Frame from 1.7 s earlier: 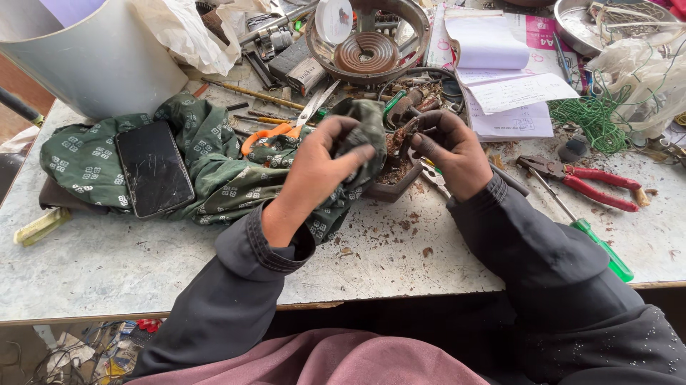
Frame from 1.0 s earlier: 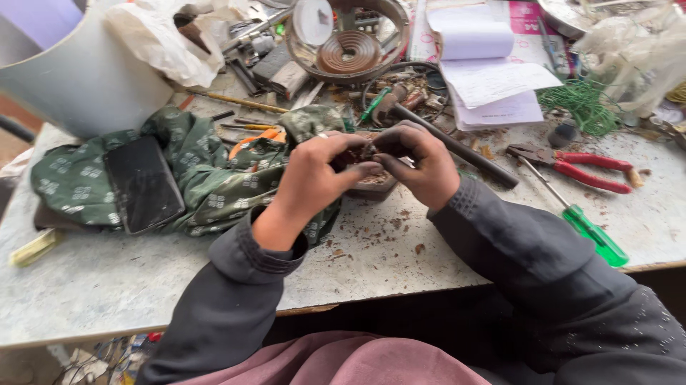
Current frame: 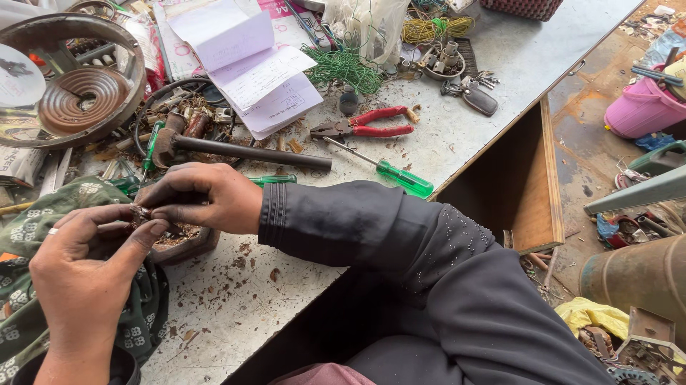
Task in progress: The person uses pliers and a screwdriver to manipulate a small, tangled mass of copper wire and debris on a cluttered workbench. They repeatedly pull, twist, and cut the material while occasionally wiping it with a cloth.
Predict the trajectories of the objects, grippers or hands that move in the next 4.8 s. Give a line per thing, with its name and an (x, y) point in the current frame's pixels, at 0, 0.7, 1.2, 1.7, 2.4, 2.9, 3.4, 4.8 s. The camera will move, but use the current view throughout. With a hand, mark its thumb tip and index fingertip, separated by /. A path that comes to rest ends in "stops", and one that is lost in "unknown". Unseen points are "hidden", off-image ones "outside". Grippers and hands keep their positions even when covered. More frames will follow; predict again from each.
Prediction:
small motor rotor with tangled copper wire: (143, 215) (141, 209) (144, 211) (148, 211) (149, 205) (153, 203) (151, 203) (162, 209)
left hand: (155, 226)/(136, 212) (148, 218)/(135, 199) (152, 221)/(132, 206) (153, 223)/(136, 202) (139, 221)/(128, 197) (137, 217)/(133, 198) (136, 216)/(135, 198) (146, 219)/(150, 200)
right hand: (165, 218)/(147, 199) (163, 213)/(149, 200) (166, 220)/(144, 200) (164, 213)/(151, 194) (168, 196)/(154, 186) (172, 193)/(159, 184) (170, 201)/(158, 188) (185, 216)/(152, 188)

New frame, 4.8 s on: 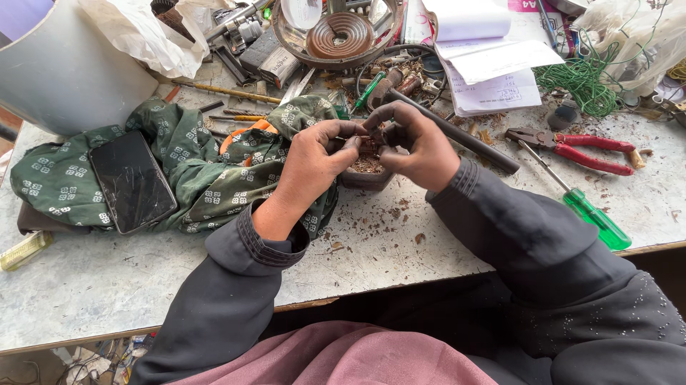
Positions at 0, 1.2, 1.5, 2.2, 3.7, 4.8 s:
small motor rotor with tangled copper wire: (370, 141) (367, 132) (365, 130) (366, 137) (367, 180) (358, 135)
left hand: (357, 144)/(364, 131) (363, 141)/(360, 123) (364, 152)/(369, 118) (363, 156)/(365, 124) (351, 174)/(362, 163) (341, 127)/(351, 104)
right hand: (382, 154)/(371, 122) (383, 146)/(380, 129) (382, 139)/(379, 128) (385, 144)/(377, 131) (398, 179)/(380, 189) (385, 146)/(386, 129)

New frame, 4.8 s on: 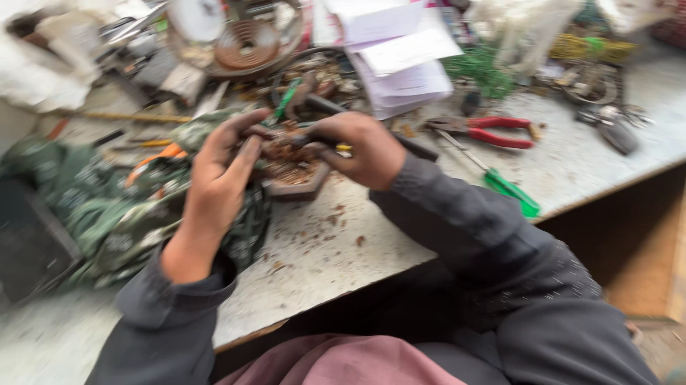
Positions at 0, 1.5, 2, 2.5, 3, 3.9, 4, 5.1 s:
small motor rotor with tangled copper wire: (281, 145) (282, 142) (271, 132) (268, 128) (263, 127) (258, 129) stops
silver long-nose pliers: hidden (363, 168) (363, 168) (363, 168) (371, 167) (356, 74) (359, 71) (344, 88)
left hand: (260, 141)/(267, 115) (279, 164)/(266, 137) (276, 156)/(265, 131) (272, 154)/(262, 130) (268, 152)/(258, 128) (264, 153)/(253, 128) (263, 153)/(248, 127) (262, 153)/(241, 126)
right hand: (311, 154)/(310, 136) (338, 132)/(337, 124) (379, 159)/(372, 141) (383, 161)/(382, 163) (397, 154)/(387, 150) (361, 102)/(349, 82) (364, 99)/(353, 81) (355, 109)/(343, 94)

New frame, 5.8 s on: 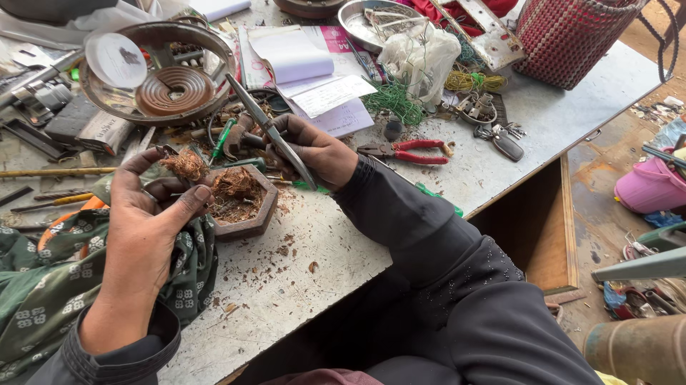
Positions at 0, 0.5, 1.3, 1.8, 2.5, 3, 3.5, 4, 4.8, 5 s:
silver long-nose pliers: (270, 130) (266, 136) (264, 137) (264, 138) (248, 162) (246, 166) (238, 189) stops
left hand: (198, 190)/(166, 157) (200, 190)/(168, 153) (200, 190)/(169, 153) (200, 190)/(169, 150) (188, 188)/(163, 149) (185, 186)/(160, 150) (188, 186)/(171, 158) (175, 183)/(170, 160) (173, 187)/(158, 171) (169, 186)/(157, 174)
right hand: (281, 145)/(270, 135) (278, 148)/(266, 142) (276, 147)/(264, 142) (277, 150)/(265, 143) (263, 169)/(247, 155) (261, 175)/(249, 162) (255, 208)/(239, 181) (258, 208)/(241, 177) (255, 207)/(238, 183) (255, 213)/(237, 184)

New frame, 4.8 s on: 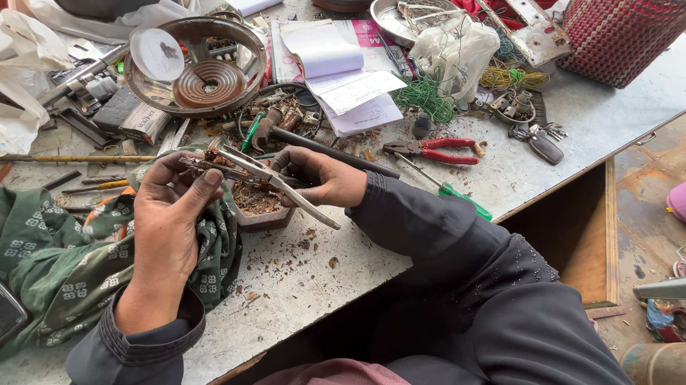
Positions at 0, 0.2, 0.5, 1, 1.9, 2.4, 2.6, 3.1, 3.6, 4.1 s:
small motor rotor with tangled copper wire: (212, 163) (214, 163) (156, 157) (202, 157) (218, 165) (218, 165) (218, 165) (221, 168) (227, 166) (219, 165)
silver long-nose pliers: (270, 178) (272, 180) (300, 122) (293, 138) (277, 160) (275, 164) (275, 165) (281, 164) (286, 164) (279, 165)
left hand: (209, 175)/(196, 159) (206, 174)/(196, 162) (145, 154)/(150, 151) (196, 161)/(187, 153) (211, 171)/(199, 157) (213, 170)/(201, 157) (212, 170)/(201, 157) (216, 177)/(203, 161) (223, 176)/(210, 159) (217, 176)/(204, 158)
right hand: (284, 198)/(269, 174) (284, 204)/(268, 176) (307, 134)/(298, 135) (298, 153)/(288, 141) (289, 171)/(278, 152) (287, 174)/(273, 156) (287, 174)/(272, 156) (297, 174)/(283, 155) (300, 175)/(285, 157) (293, 175)/(280, 156)

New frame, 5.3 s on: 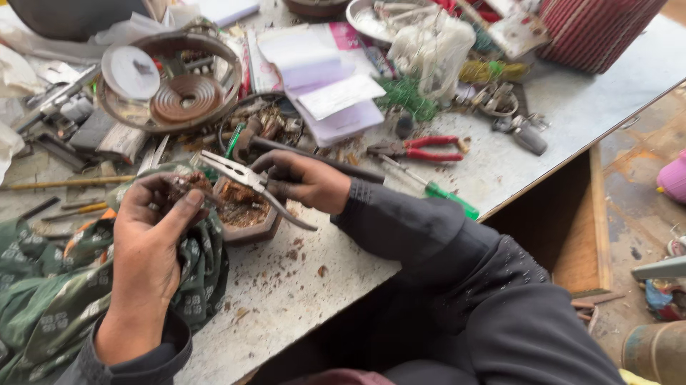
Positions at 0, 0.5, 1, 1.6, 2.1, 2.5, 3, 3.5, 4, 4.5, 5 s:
silver long-nose pliers: (254, 181) (256, 180) (258, 177) (254, 177) (255, 178) (258, 169) (265, 153) stops
left hand: (191, 197)/(179, 182) (193, 192)/(182, 177) (194, 192)/(179, 177) (191, 193)/(178, 177) (193, 193)/(180, 178) (194, 193)/(183, 178) (189, 192)/(178, 179) (190, 191)/(177, 178) (181, 188)/(171, 177) stops
right hand: (268, 192)/(253, 174) (270, 189)/(255, 171) (270, 186)/(255, 168) (267, 188)/(254, 170) (268, 188)/(254, 170) (273, 178)/(259, 160) (277, 164)/(264, 143) stops

